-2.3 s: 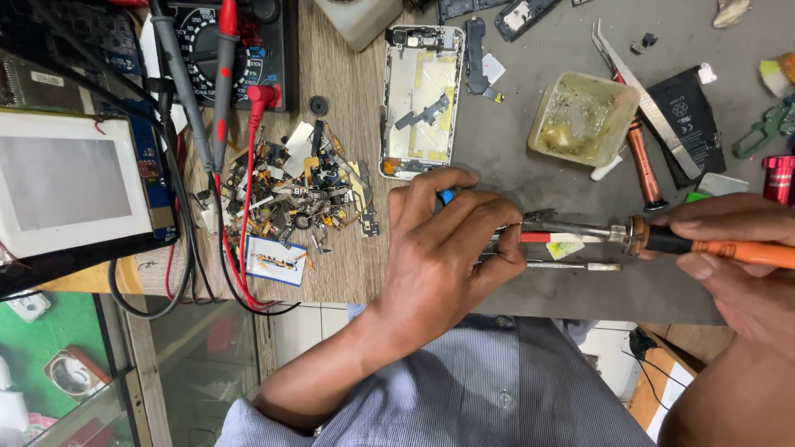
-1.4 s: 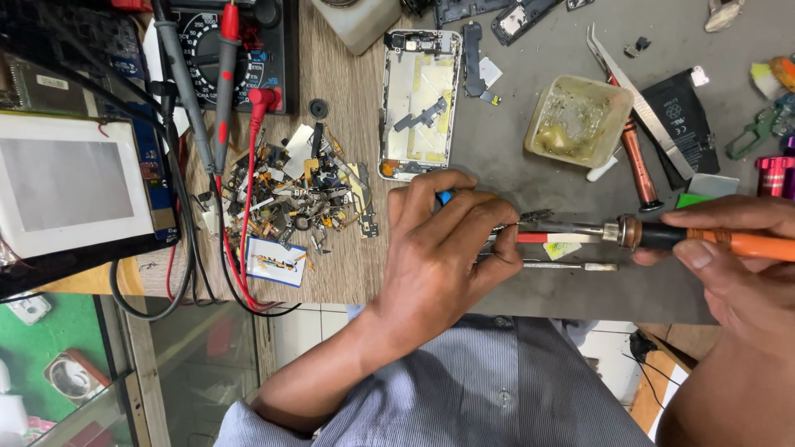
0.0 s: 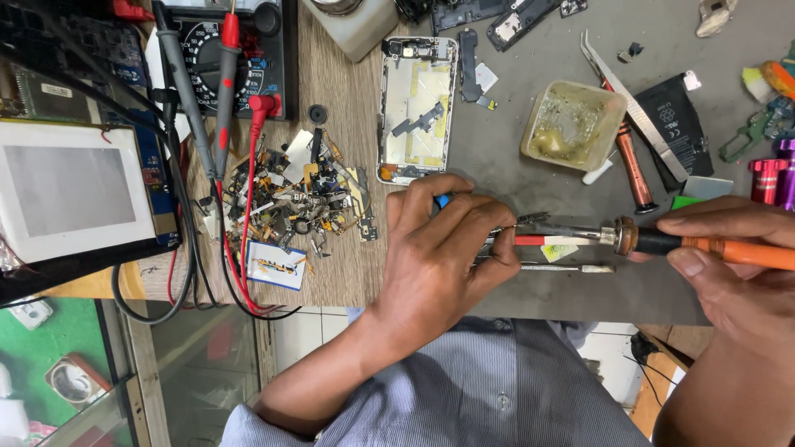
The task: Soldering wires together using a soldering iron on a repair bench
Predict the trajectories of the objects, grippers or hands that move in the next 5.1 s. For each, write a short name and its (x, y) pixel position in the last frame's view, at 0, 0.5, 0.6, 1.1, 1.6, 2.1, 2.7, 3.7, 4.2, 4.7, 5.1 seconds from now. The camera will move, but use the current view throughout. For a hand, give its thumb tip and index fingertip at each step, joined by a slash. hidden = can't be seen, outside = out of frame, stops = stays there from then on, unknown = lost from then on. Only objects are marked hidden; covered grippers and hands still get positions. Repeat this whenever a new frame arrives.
orange-handled soldering iron: (646, 240) (647, 240) (646, 240) (644, 240) (670, 241) (698, 239) (702, 244) (700, 246) (705, 245) (720, 244) (749, 235)
narrow phone circuit board: (514, 223) (515, 224) (516, 224) (516, 223) (515, 222) (520, 223) (524, 225) (525, 232) (517, 233) (514, 226) (531, 237)
left hand: (504, 225)/(507, 224) (507, 229)/(510, 224) (507, 229)/(510, 223) (508, 231)/(510, 228) (506, 230)/(508, 231) (510, 236)/(510, 235) (514, 237)/(513, 235) (517, 239)/(516, 242) (512, 249)/(510, 237) (503, 237)/(509, 219) (517, 248)/(514, 254)
right hand: (674, 249)/(666, 223) (675, 250)/(668, 225) (673, 250)/(667, 226) (672, 255)/(663, 225) (714, 250)/(700, 224) (722, 240)/(725, 215) (724, 258)/(727, 227) (723, 264)/(721, 234) (723, 259)/(729, 235) (745, 263)/(745, 227) (777, 257)/(775, 220)

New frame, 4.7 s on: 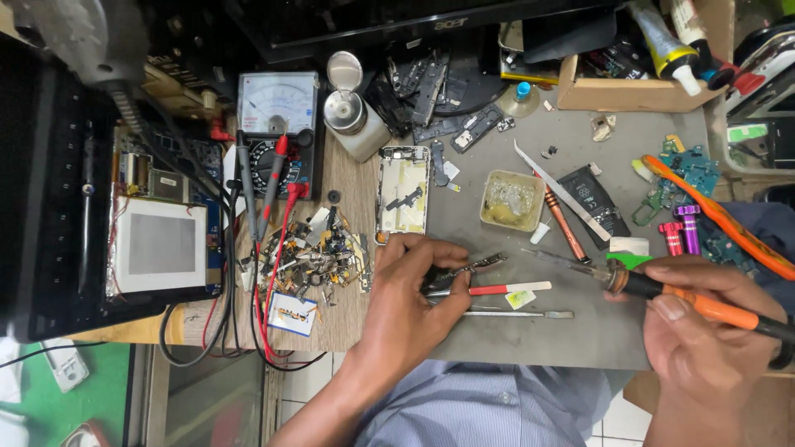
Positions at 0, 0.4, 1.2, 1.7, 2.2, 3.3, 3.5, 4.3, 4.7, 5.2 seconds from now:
orange-handled soldering iron: (642, 286) (664, 278) (671, 278) (663, 278) stops
narrow phone circuit board: (470, 267) (475, 270) (478, 284) (478, 281) (481, 274) (486, 278) (486, 279) (477, 296) (478, 299) (496, 315)
left hand: (463, 276)/(465, 262) (468, 280)/(462, 281) (469, 297)/(474, 260) (472, 289)/(476, 275) (475, 288)/(475, 271) (481, 290)/(477, 269) (482, 290)/(480, 270) (473, 283)/(468, 276) (475, 284)/(469, 278) (479, 292)/(491, 267)
right hand: (663, 300)/(658, 271) (688, 294)/(678, 264) (696, 296)/(685, 266) (691, 290)/(678, 262) (689, 294)/(678, 266) (691, 288)/(680, 266) (691, 291)/(678, 263) (689, 292)/(677, 266) stops

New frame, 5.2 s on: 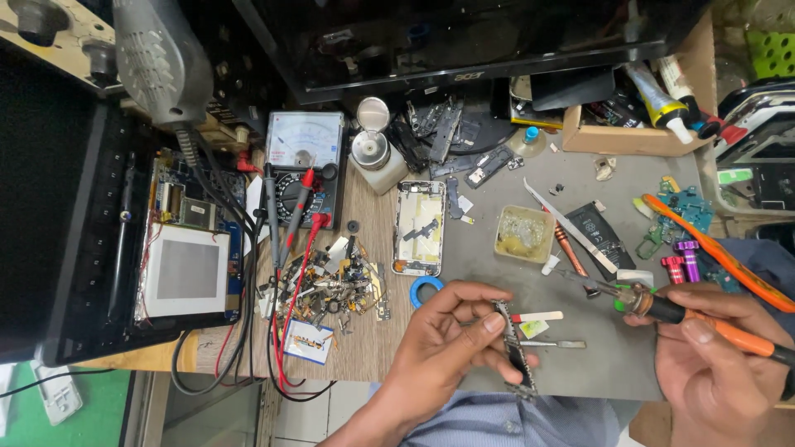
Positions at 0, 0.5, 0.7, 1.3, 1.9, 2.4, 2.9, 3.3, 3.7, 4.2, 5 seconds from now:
orange-handled soldering iron: (667, 309) (667, 311) (668, 312) (656, 316) (650, 324) (583, 342) (573, 347) (573, 346) (567, 345) (570, 346) (580, 349)
narrow phone circuit board: (514, 345) (519, 334) (513, 315) (496, 312) (488, 309) (485, 312) (485, 315) (487, 315) (487, 315) (491, 316) (494, 320)
left hand: (498, 323)/(507, 299) (488, 319)/(490, 308) (478, 311)/(473, 302) (464, 331)/(461, 320) (449, 330)/(449, 316) (447, 332)/(443, 324) (450, 334)/(445, 329) (449, 333)/(448, 330) (448, 334)/(447, 332) (451, 336)/(449, 329) (451, 340)/(453, 340)
right hand: (691, 323)/(678, 302) (692, 323)/(677, 301) (696, 331)/(683, 306) (686, 331)/(669, 305) (685, 340)/(665, 309) (617, 357)/(599, 329) (596, 350)/(583, 335) (596, 357)/(586, 333) (589, 356)/(578, 334) (591, 353)/(579, 333) (598, 347)/(590, 332)

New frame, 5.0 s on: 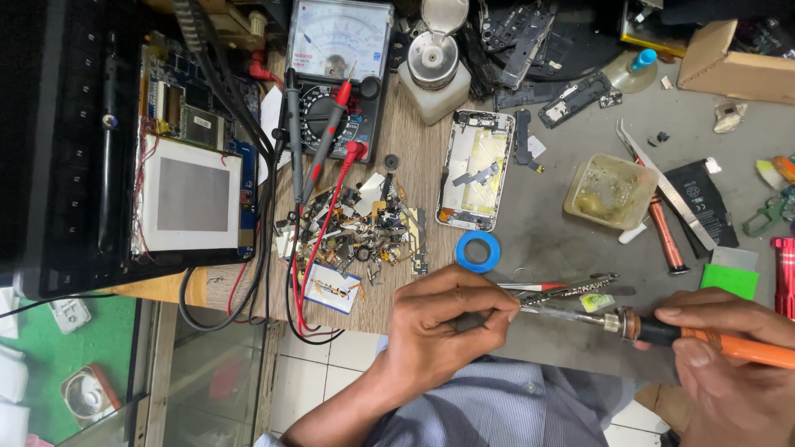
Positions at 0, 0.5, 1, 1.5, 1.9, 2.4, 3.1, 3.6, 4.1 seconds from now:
right hand: (679, 331)/(668, 312) (677, 325)/(669, 308) (674, 334)/(667, 308) (683, 334)/(657, 311) (687, 336)/(658, 313) (679, 326)/(673, 303) (689, 328)/(675, 311) (669, 334)/(665, 313) (683, 314)/(670, 307)

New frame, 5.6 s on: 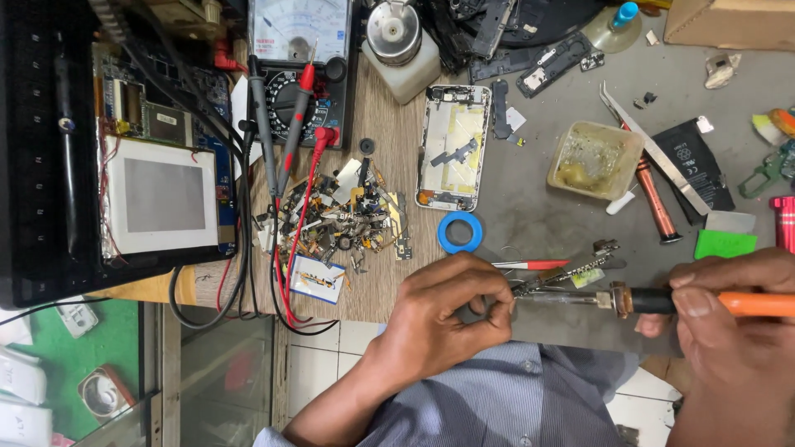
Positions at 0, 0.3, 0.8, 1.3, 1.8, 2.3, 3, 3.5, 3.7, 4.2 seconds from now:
orange-handled soldering iron: (645, 300) (642, 280) (641, 273) (645, 268) (644, 270) (641, 266) (649, 269) (646, 269) (645, 269) (668, 283)
right hand: (682, 280)/(690, 284) (676, 255)/(678, 261) (671, 235)/(684, 244) (681, 227)/(689, 242) (678, 231)/(684, 247) (675, 231)/(680, 242) (685, 233)/(696, 249) (680, 235)/(688, 245) (680, 233)/(684, 244) (718, 286)/(709, 257)

